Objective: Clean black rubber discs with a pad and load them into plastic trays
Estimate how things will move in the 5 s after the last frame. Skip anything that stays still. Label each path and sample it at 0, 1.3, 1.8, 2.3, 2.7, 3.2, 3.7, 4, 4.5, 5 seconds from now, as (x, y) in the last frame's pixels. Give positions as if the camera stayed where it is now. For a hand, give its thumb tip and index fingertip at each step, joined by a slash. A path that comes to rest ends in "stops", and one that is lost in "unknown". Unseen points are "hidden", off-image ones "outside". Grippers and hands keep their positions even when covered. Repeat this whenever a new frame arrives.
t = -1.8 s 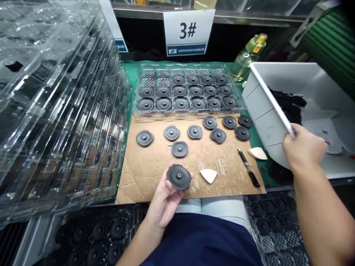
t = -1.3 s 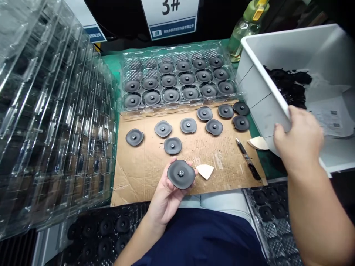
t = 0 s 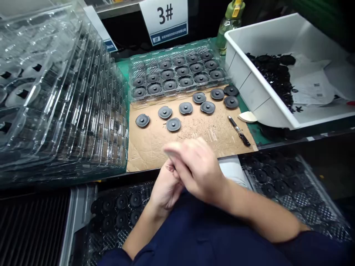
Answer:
black rubber disc: hidden (204, 150) (194, 149) (185, 148) (182, 153) (186, 159) (191, 165) (196, 166) (205, 162) (199, 157)
white triangular pad: hidden (201, 145) (194, 133) (185, 130) (198, 138) (201, 148) (206, 164) (207, 138) (229, 144) (207, 148)
left hand: (186, 168)/(184, 152) (197, 143)/(209, 140) unknown
right hand: (181, 164)/(170, 161) (205, 142)/(199, 141) (199, 130)/(186, 136) (192, 130)/(181, 131) (198, 139)/(192, 135) (183, 158)/(168, 153) (209, 162)/(197, 162) (210, 137)/(200, 134) (229, 145)/(219, 137) (214, 148)/(199, 144)

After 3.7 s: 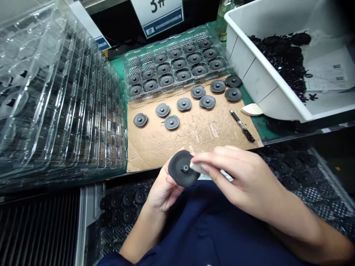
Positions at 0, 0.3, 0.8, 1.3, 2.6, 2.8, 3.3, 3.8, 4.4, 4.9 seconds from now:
black rubber disc: (184, 168) (188, 169) (198, 164) (192, 159) (184, 171) (176, 172) (182, 162) (181, 145) (179, 144) (180, 142)
white triangular pad: (198, 168) (201, 137) (225, 143) (200, 149) (180, 159) (199, 149) (190, 150) (183, 138) (174, 125) (191, 142)
left hand: (183, 174)/(184, 149) (178, 172)/(191, 151) (187, 165)/(201, 150) (188, 161)/(192, 148) (177, 171)/(187, 148) (162, 176)/(179, 154) (180, 162)/(184, 146) (175, 146)/(181, 138) (181, 137)/(183, 133) (178, 141)/(182, 131)
right hand: (201, 165)/(189, 165) (204, 136)/(194, 133) (225, 144)/(214, 136) (205, 150)/(191, 146) (198, 153)/(181, 155) (200, 146)/(194, 143) (201, 155)/(180, 159) (193, 138)/(182, 138) (189, 126)/(178, 119) (192, 140)/(181, 141)

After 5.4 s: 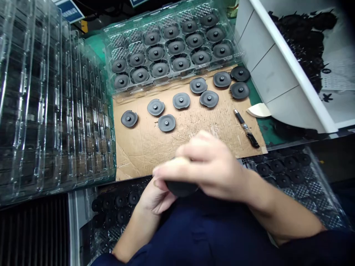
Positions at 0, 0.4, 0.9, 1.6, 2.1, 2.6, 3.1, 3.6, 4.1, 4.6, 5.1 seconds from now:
black rubber disc: (181, 183) (176, 184) (173, 211) (161, 196) (163, 187) (172, 193) (165, 199) (173, 184) (165, 186) (165, 191) (166, 196)
white triangular pad: (195, 158) (195, 155) (193, 158) (189, 161) (167, 221) (163, 188) (200, 174) (159, 173) (200, 160) (144, 190) (192, 153)
left hand: (166, 180)/(187, 159) (156, 189)/(180, 164) (167, 213)/(182, 192) (143, 215)/(160, 168) (168, 196)/(168, 157) (163, 206)/(177, 167) (146, 212)/(170, 171) (161, 192)/(176, 170) (150, 198)/(166, 163) unknown
right hand: (181, 163)/(161, 168) (200, 153)/(192, 152) (176, 200)/(159, 198) (193, 154)/(186, 153) (159, 209)/(146, 207) (186, 189)/(167, 189) (203, 170)/(195, 166) (178, 178)/(161, 173) (198, 159)/(191, 153) (163, 202)/(148, 191) (195, 154)/(184, 151)

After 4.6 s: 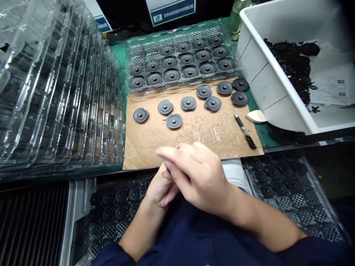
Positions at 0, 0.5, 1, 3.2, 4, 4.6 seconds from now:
black rubber disc: (177, 166) (178, 169) (183, 165) (186, 163) (177, 151) (181, 168)
white triangular pad: (163, 157) (199, 142) (205, 149) (181, 139) (179, 160) (189, 155)
right hand: (178, 166)/(165, 161) (201, 142)/(192, 139) (208, 152)/(197, 144) (191, 139)/(175, 141) (175, 155)/(164, 158) (182, 159)/(164, 166)

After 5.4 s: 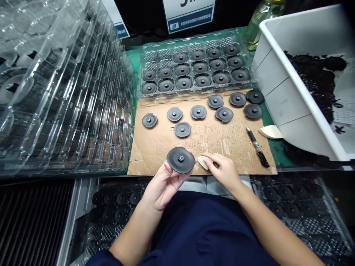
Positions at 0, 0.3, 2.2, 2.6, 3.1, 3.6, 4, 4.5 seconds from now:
black rubber disc: (181, 160) (181, 162) (184, 176) (180, 167) (177, 173) (186, 170) (183, 170) (182, 169)
white triangular pad: (204, 162) (178, 171) (195, 146) (203, 159) (170, 160) (191, 152) (211, 148) (204, 157)
left hand: (171, 158)/(179, 144) (181, 164)/(181, 148) (185, 180)/(185, 158) (169, 170)/(182, 154) (185, 173)/(186, 161) (174, 173)/(188, 155) (170, 173)/(185, 155) unknown
right hand: (206, 158)/(201, 155) (189, 172)/(175, 165) (198, 146)/(186, 146) (204, 156)/(198, 152) (183, 166)/(169, 159) (199, 150)/(183, 152) (210, 149)/(203, 144) (195, 156)/(176, 161)

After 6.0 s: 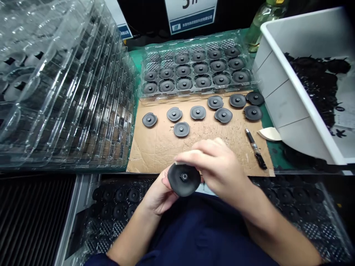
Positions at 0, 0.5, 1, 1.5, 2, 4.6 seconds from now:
black rubber disc: (184, 178) (189, 172) (212, 174) (212, 195) (211, 205) hidden
white triangular pad: (180, 163) (209, 146) stops
left hand: (178, 180)/(189, 167) (172, 167)/(195, 159) (219, 195)/(198, 148) (225, 219)/(198, 148) (224, 235)/(203, 153) unknown
right hand: (185, 163)/(168, 168) (216, 147)/(209, 140) (222, 171)/(213, 170) (222, 202)/(214, 190) (221, 217)/(220, 213) outside

